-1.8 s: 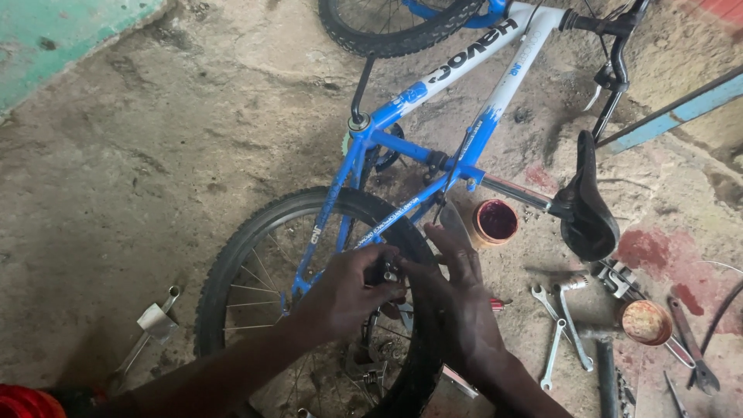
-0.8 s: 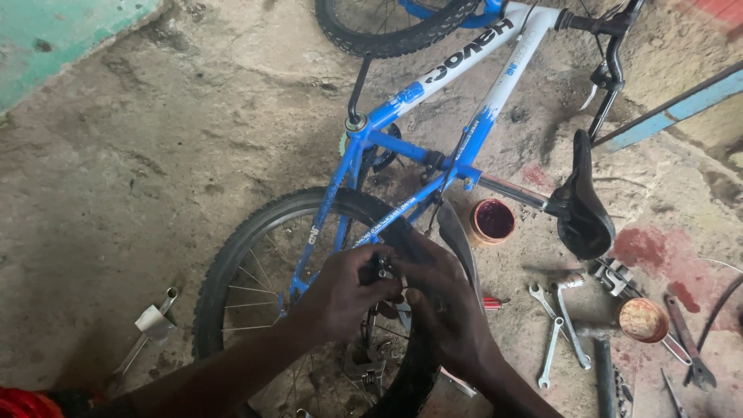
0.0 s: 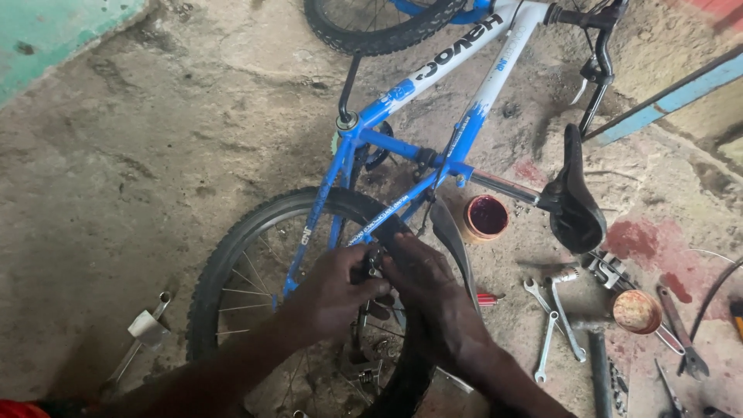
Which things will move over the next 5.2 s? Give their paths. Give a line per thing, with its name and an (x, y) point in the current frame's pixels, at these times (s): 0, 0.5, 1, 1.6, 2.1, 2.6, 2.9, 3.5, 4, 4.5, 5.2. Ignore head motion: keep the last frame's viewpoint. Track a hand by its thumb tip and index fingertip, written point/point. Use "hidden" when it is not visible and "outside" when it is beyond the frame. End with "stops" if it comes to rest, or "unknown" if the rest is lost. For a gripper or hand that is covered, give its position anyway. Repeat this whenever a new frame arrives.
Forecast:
black brake arm: (365, 293) (356, 295) (356, 298) (359, 301) (359, 296) (371, 286) (377, 277) (380, 267) (378, 264) (377, 262) (388, 262)
left hand: (387, 290)/(395, 276) (376, 277)/(374, 267) (370, 283)/(375, 286) (373, 286)/(376, 286) (366, 269)/(384, 277) (370, 272)/(372, 281) (379, 278)/(375, 278) (374, 285)/(369, 265) (370, 276)/(367, 264) (374, 273)/(366, 261) (377, 267)/(373, 240)
right hand: (399, 294)/(379, 265) (492, 243)/(500, 228) (493, 241)/(488, 234) (492, 240)/(491, 236) (516, 234)/(529, 222) (395, 286)/(413, 247) (390, 291)/(404, 242) (390, 277)/(415, 222) (385, 278)/(400, 238) (379, 269)/(416, 212) (384, 267)/(414, 218)

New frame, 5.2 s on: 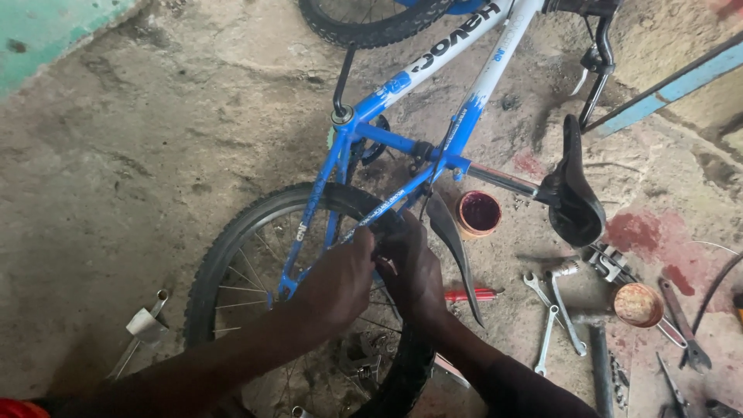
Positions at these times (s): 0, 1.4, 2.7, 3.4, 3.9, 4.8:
black brake arm: (380, 258) (364, 237) (385, 210) (389, 217) (387, 221) (382, 227)
left hand: (369, 263)/(364, 236) (353, 263)/(347, 237) (385, 223)/(373, 212) (388, 237)/(369, 241) (393, 218)/(384, 222) (397, 213)/(374, 220)
right hand: (376, 263)/(405, 213) (362, 254)/(390, 215) (371, 242)/(400, 211) (554, 274)/(544, 270) (520, 297)/(512, 298) (517, 311)/(519, 304)

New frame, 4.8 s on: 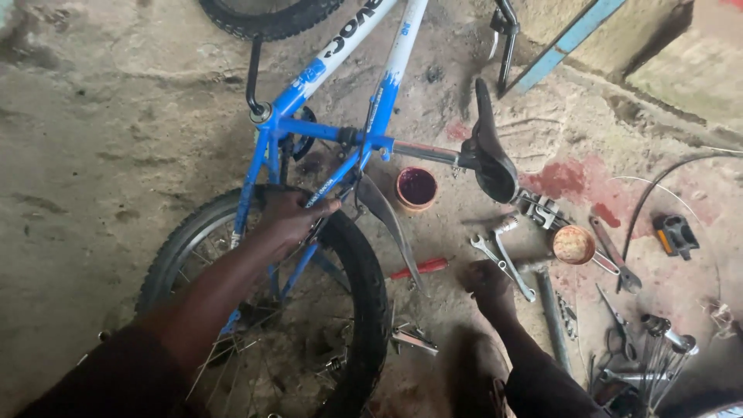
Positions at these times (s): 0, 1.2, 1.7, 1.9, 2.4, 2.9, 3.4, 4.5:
orange tub of red grease: (416, 188) (416, 188) (416, 188) (416, 188) (416, 188) (416, 188) (416, 188) (446, 191)
black brake arm: (318, 221) (318, 204) (312, 206) (312, 207) (308, 216) stops
silver brake arm: (414, 341) (414, 341) (403, 345) (405, 345) (428, 350) stops
left hand: (333, 203)/(313, 215) (323, 211)/(315, 220) (323, 213)/(311, 219) (324, 213)/(313, 218) (321, 257)/(294, 223) (283, 260)/(279, 246) (273, 256)/(270, 251) (273, 257)/(268, 242)
right hand: (471, 275)/(473, 268) (418, 317)/(416, 290) (405, 349)/(392, 337) (407, 351)/(397, 345) (459, 274)/(457, 259) (437, 283)/(435, 261) (441, 277)/(444, 257) (442, 174)/(472, 176)

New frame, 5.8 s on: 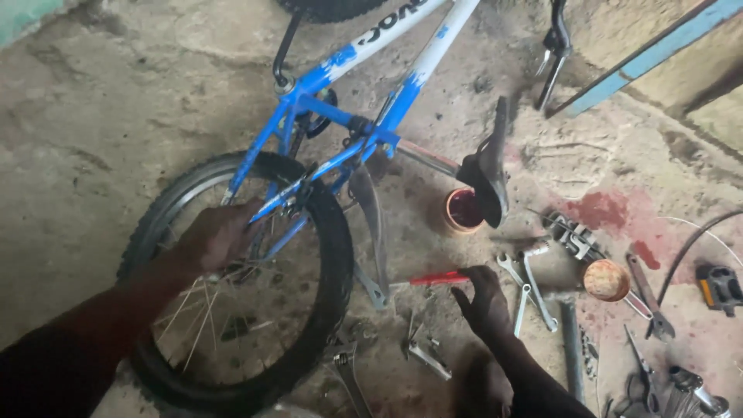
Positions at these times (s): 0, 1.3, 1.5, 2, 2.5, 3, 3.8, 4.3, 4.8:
silver brake arm: (428, 360) (447, 317) stops
left hand: (243, 210)/(258, 210) outside (357, 414)/(360, 397) unknown
right hand: (455, 290)/(460, 271) (445, 344)/(452, 319) (425, 363)/(413, 353) (449, 291)/(450, 289) (497, 233)/(497, 230) (488, 223)/(488, 217) (490, 225)/(492, 232) (475, 224)/(474, 223) (485, 230)/(487, 227)

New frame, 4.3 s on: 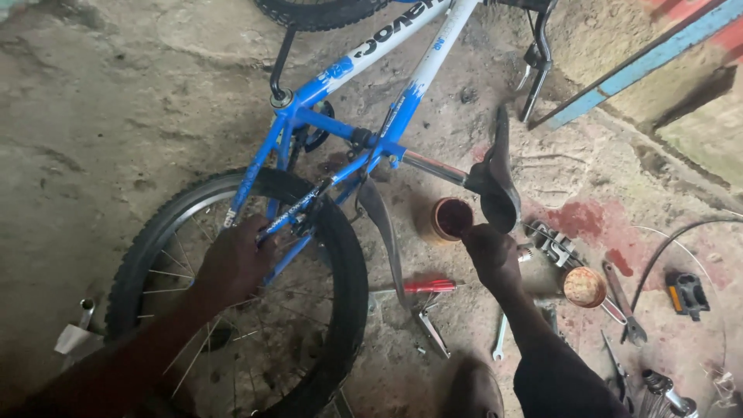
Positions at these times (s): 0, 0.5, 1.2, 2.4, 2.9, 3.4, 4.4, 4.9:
small metal bolt: hidden (471, 239) (463, 243) (303, 250) hidden hidden (298, 252) (302, 245)
left hand: (274, 241)/(269, 231) (277, 239)/(269, 238) stops
right hand: (465, 238)/(464, 236) (475, 243)/(476, 240) (467, 252)/(469, 246) (297, 264)/(304, 257) (302, 266)/(316, 238) (298, 265)/(308, 237) (293, 271)/(316, 250) (294, 266)/(313, 236)

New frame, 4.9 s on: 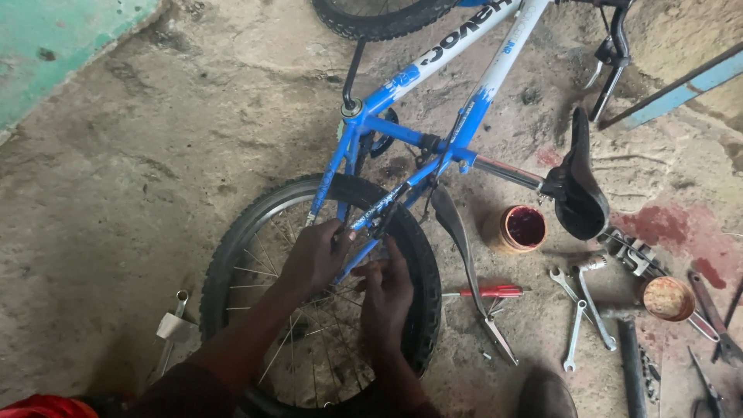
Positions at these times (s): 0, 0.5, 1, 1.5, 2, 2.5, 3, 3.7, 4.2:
right hand: (369, 269)/(385, 240) (365, 270)/(382, 240) (358, 270)/(382, 240) (369, 269)/(385, 237) (385, 255)/(403, 239) (386, 253)/(386, 247) (389, 252)/(389, 245) stops

